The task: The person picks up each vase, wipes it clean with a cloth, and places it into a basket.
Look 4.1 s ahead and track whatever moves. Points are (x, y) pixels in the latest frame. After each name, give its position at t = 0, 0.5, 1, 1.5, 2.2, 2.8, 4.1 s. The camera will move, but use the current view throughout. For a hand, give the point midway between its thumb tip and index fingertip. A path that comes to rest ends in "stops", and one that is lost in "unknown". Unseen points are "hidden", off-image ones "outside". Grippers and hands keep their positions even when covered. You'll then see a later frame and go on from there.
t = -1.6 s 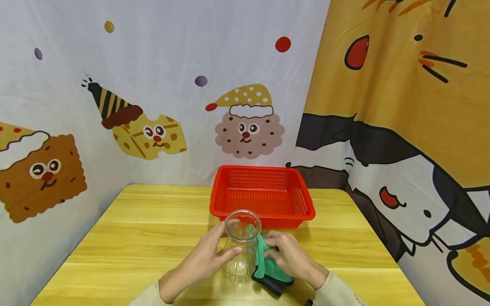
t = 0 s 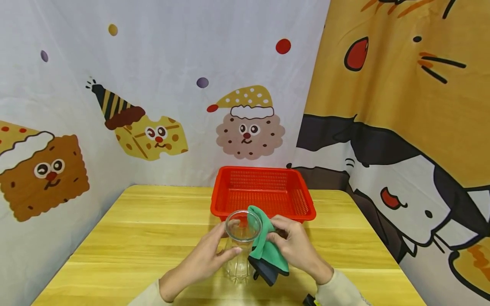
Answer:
green cloth with black trim: (267, 250) (266, 249) (265, 250) (266, 253) (268, 258) (270, 264) (273, 270)
right hand: (263, 233) (261, 235) (260, 236) (259, 236) (262, 247) (264, 254) (262, 263)

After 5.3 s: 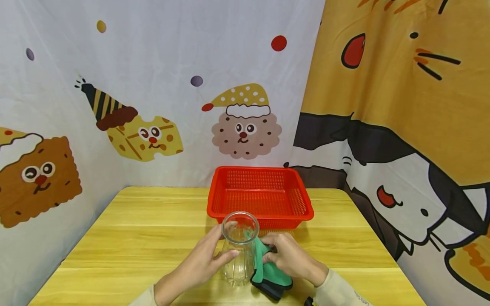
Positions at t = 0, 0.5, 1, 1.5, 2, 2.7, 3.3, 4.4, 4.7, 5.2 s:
green cloth with black trim: (269, 270) (268, 266) (267, 262) (266, 256) (264, 248) (263, 249) (263, 249) (264, 257) (266, 261) (269, 268)
right hand: (257, 257) (257, 249) (257, 246) (257, 239) (260, 228) (260, 229) (257, 232) (257, 245) (260, 251) (260, 258)

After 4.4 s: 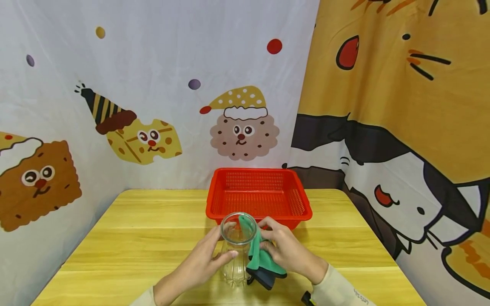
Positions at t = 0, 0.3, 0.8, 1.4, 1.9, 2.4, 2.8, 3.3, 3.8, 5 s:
green cloth with black trim: (263, 258) (264, 261) (268, 269) (271, 273) (270, 273) (270, 271) (269, 271) (268, 268) (266, 262) (265, 246)
right hand: (255, 245) (258, 252) (259, 259) (259, 265) (259, 264) (257, 261) (257, 258) (257, 254) (256, 247) (260, 232)

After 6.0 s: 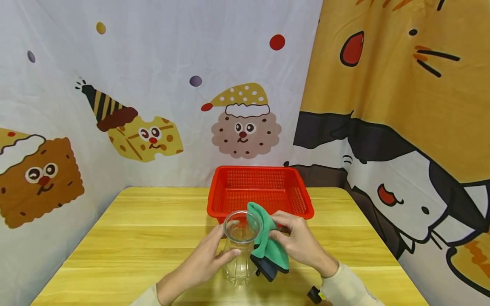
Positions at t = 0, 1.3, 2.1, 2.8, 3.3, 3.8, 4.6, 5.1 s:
green cloth with black trim: (268, 243) (288, 236) (301, 234) (286, 258) (281, 259) (280, 257) (284, 255) (284, 255)
right hand: (264, 230) (290, 228) (307, 223) (276, 249) (274, 263) (273, 258) (284, 219) (293, 196)

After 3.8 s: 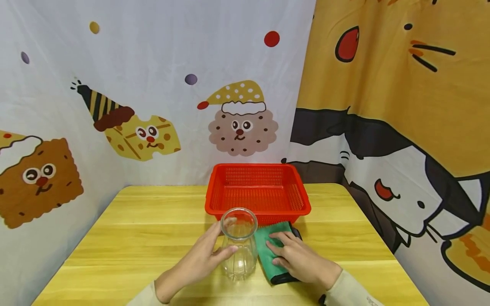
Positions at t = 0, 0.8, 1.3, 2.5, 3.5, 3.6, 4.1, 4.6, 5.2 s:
clear glass vase: (239, 246) (238, 245) (239, 246) (237, 245) (234, 229) (233, 226) (231, 209) (232, 189) (239, 174)
left hand: (239, 234) (239, 234) (240, 237) (242, 237) (238, 222) (238, 220) (234, 203) (236, 189) (244, 174)
right hand: (270, 254) (281, 216) (290, 193) stops

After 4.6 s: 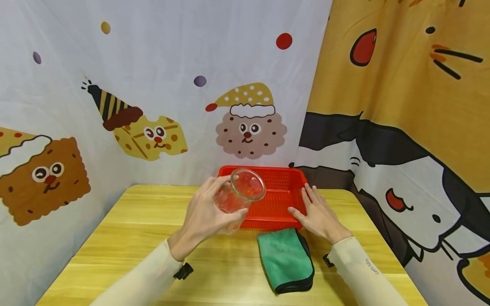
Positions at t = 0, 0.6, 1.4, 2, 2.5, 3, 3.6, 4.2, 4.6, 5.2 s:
clear glass vase: (238, 196) (246, 179) (254, 174) (252, 179) (253, 187) (254, 194) (254, 199) stops
left hand: (242, 194) (251, 179) (265, 174) (267, 182) (266, 189) (264, 193) (265, 198) (268, 195) (266, 194) (260, 197)

